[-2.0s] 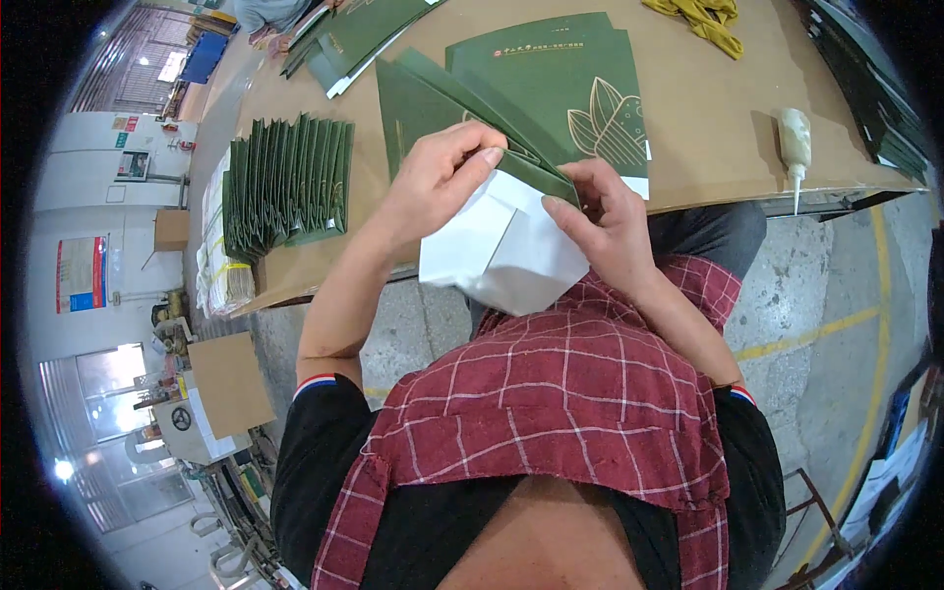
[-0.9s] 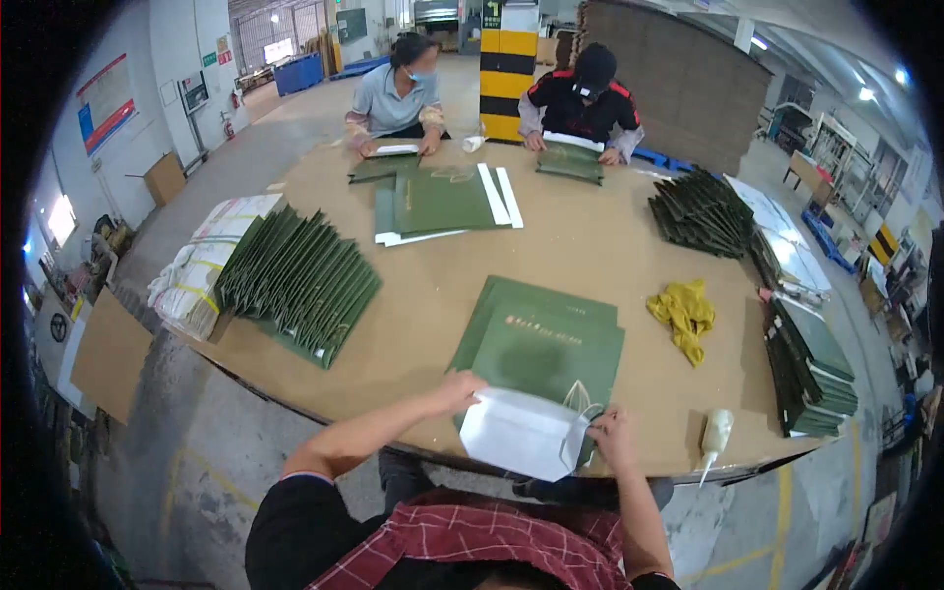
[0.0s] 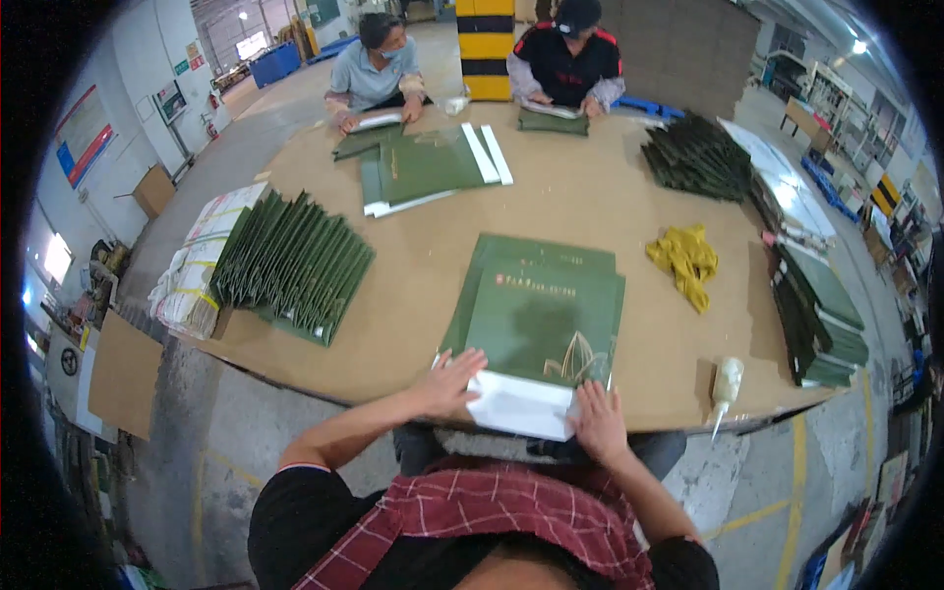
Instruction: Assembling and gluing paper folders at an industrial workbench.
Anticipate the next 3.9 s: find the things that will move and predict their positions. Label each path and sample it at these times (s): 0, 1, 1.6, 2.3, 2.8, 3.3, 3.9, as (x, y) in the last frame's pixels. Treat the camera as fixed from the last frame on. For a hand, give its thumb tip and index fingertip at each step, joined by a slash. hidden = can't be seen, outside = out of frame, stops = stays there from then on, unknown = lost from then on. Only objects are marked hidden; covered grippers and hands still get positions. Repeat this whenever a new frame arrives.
green paper bag with gold lotus print: (540, 342) (534, 338) (532, 324) (526, 322) (525, 319) (534, 330) (530, 331)
white glue squeeze bottle: (727, 383) (633, 323) (525, 349) (526, 348) (527, 347) (545, 369) (525, 376)
left hand: (478, 400)/(483, 364) (470, 375)/(483, 346) stops
right hand: (570, 419)/(582, 388) (647, 329)/(639, 302) (518, 362)/(530, 335) unknown

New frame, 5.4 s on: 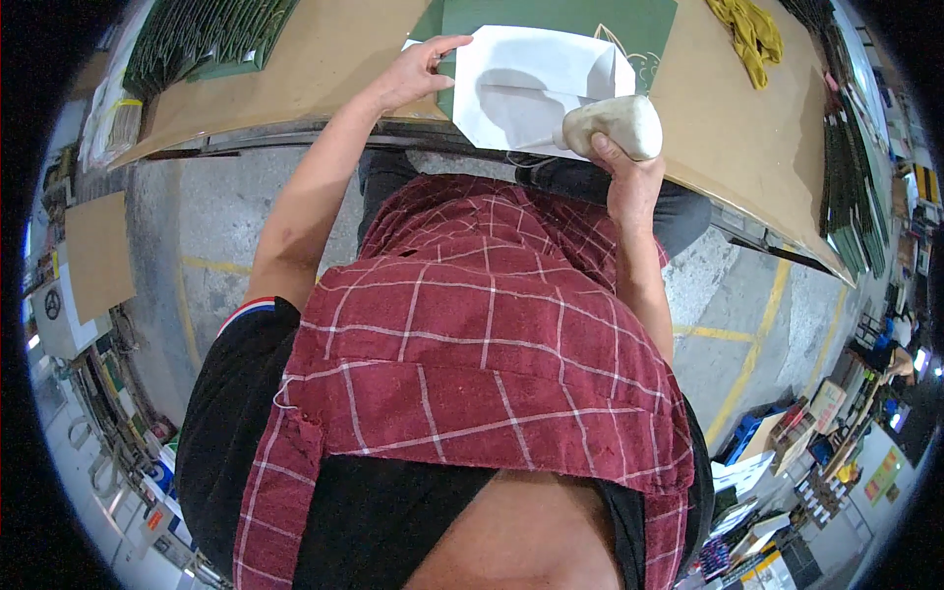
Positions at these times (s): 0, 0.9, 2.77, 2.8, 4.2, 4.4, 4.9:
white glue squeeze bottle: (611, 130) (677, 168) (681, 177) (683, 178) (554, 110) (549, 115) (569, 108)
right hand: (593, 136)/(607, 120) (658, 169)/(678, 157) (658, 175)/(684, 168) (658, 176)/(685, 169) (529, 125)/(558, 103) (526, 130)/(555, 106) (551, 121)/(576, 99)

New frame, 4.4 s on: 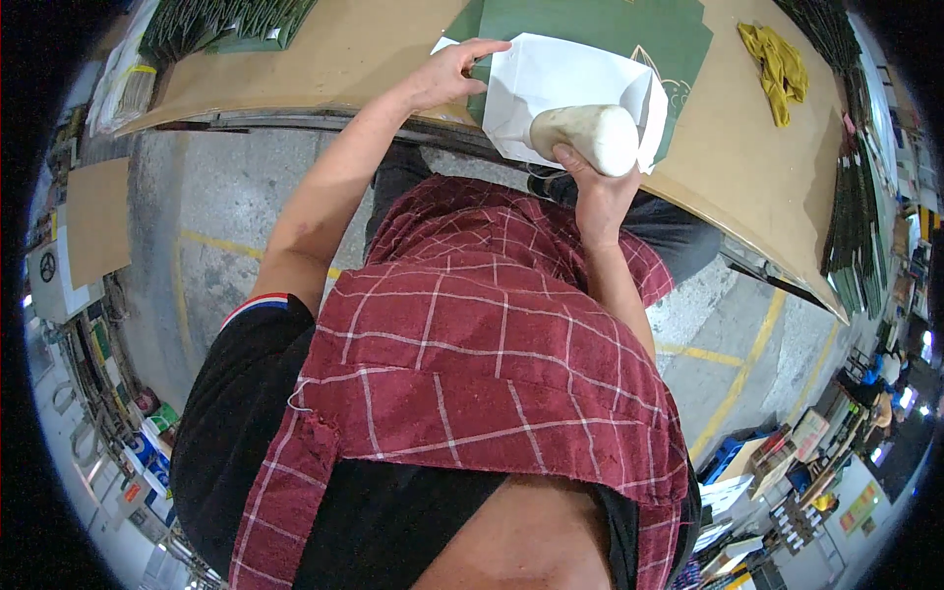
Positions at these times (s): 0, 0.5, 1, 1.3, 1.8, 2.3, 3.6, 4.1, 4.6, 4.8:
green paper bag with gold lotus print: (587, 56) (583, 55) (586, 64) (588, 63) (587, 64) (586, 63) (596, 72) (598, 77) (593, 83) (583, 98)
white glue squeeze bottle: (584, 137) (604, 133) (741, 177) (735, 157) (733, 151) (797, 233) (785, 245) stops
left hand: (480, 88)/(511, 47) (481, 87)/(510, 45) (475, 92)/(504, 48) (477, 89)/(507, 46) (475, 89)/(505, 46) (472, 95)/(499, 47) (543, 143)/(570, 97) (496, 179)/(528, 106) (484, 156)/(509, 103) (455, 153)/(491, 104)
right hand: (556, 147)/(586, 126) (582, 141)/(608, 121) (735, 174)/(746, 166) (722, 150)/(744, 147) (720, 145)/(740, 142) (813, 237)/(796, 223) (612, 103)/(595, 90) (663, 130)/(646, 114) (665, 160)/(646, 140) (645, 209)/(629, 176)

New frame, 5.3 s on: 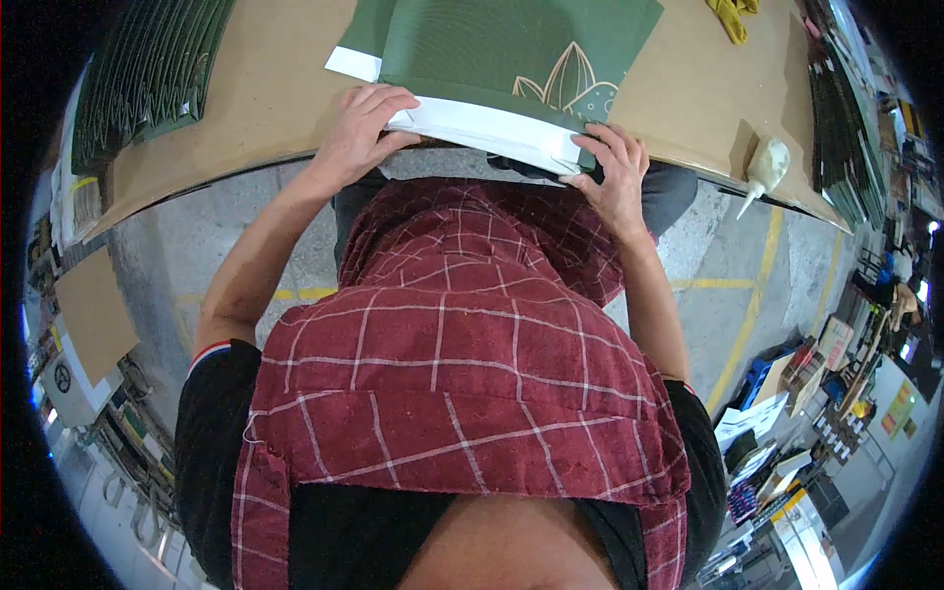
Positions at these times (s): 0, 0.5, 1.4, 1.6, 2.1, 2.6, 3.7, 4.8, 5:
green paper bag with gold lotus print: (504, 65) (519, 30) (520, 25) (523, 23) (532, 38) (489, 8) (233, 23) stops
green paper bag with gold lotus print: outside outside outside outside outside outside (475, 4) (589, 21) (571, 23)
left hand: (413, 139)/(414, 98) (539, 131)/(559, 93) (539, 98)/(551, 58) (537, 105)/(553, 61) (549, 112)/(564, 64) (260, 21)/outside (443, 108)/(427, 54) (486, 119)/(491, 73) (460, 103)/(457, 55)
right hand: (566, 177)/(580, 140) (556, 92)/(575, 78) (577, 139)/(617, 121) (576, 152)/(611, 142) (585, 130)/(597, 104) (555, 75)/(578, 45) outside outside outside

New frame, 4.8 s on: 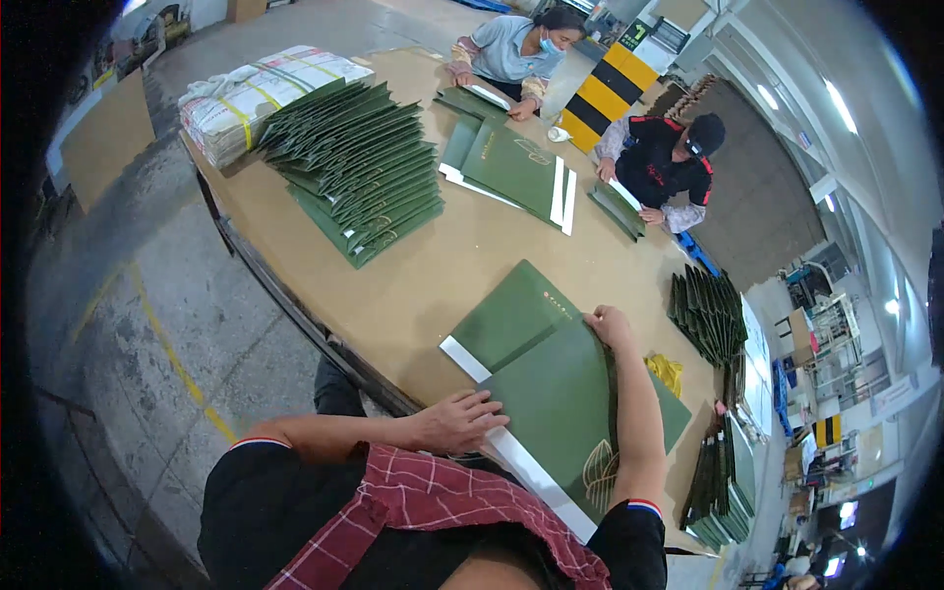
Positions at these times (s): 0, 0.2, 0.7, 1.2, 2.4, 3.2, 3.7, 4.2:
green paper bag with gold lotus print: (568, 416) (559, 414) (534, 397) (534, 395) (524, 411) (520, 408) (521, 395) (531, 397)
left hand: (481, 441)/(504, 420) (473, 423)/(492, 398) (440, 405)/(451, 380) (433, 420)/(460, 393) (476, 394)/(472, 375) (441, 441)/(470, 422) (427, 410)/(452, 384) (417, 417)/(445, 390)
right hand: (585, 315)/(596, 318) (565, 318)/(576, 321) (472, 349)/(478, 349) (448, 353)/(465, 357) (486, 343)/(492, 340) (540, 324)/(548, 325) (501, 296)/(509, 297) (466, 332)/(475, 327)

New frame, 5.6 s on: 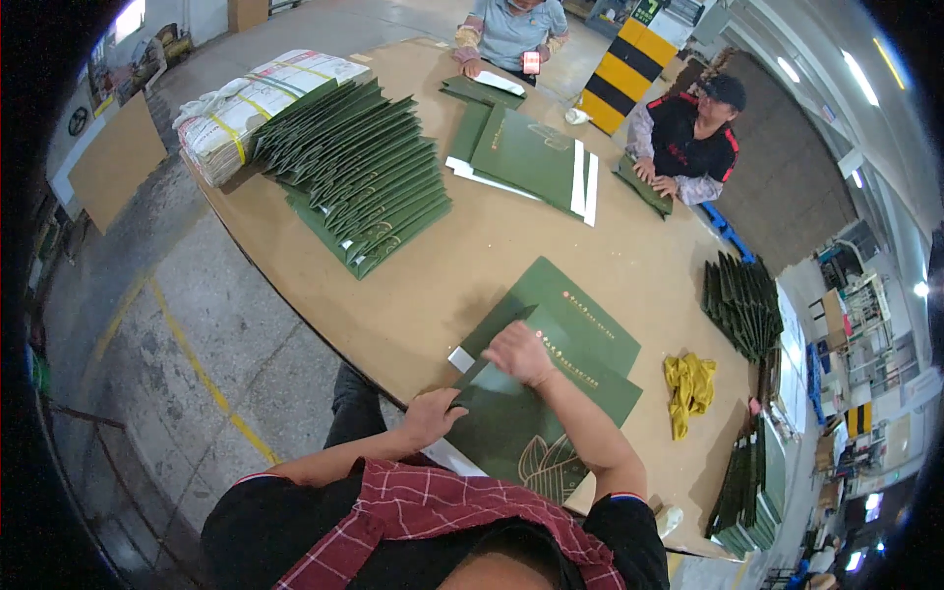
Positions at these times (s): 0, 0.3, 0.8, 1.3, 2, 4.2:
green paper bag with gold lotus print: (538, 413) (531, 413) (527, 409) (528, 410) (516, 409) (522, 404)
left hand: (464, 412)/(456, 394) (460, 408)/(460, 382) (488, 436)/(506, 413) (487, 440)/(508, 413) (492, 432)/(507, 403) (498, 392)/(512, 365)
right hand: (483, 354)/(497, 352) (486, 324)/(501, 333) (483, 322)/(495, 323) (496, 304)/(510, 283) (502, 336)/(523, 319) (565, 372)/(593, 359)

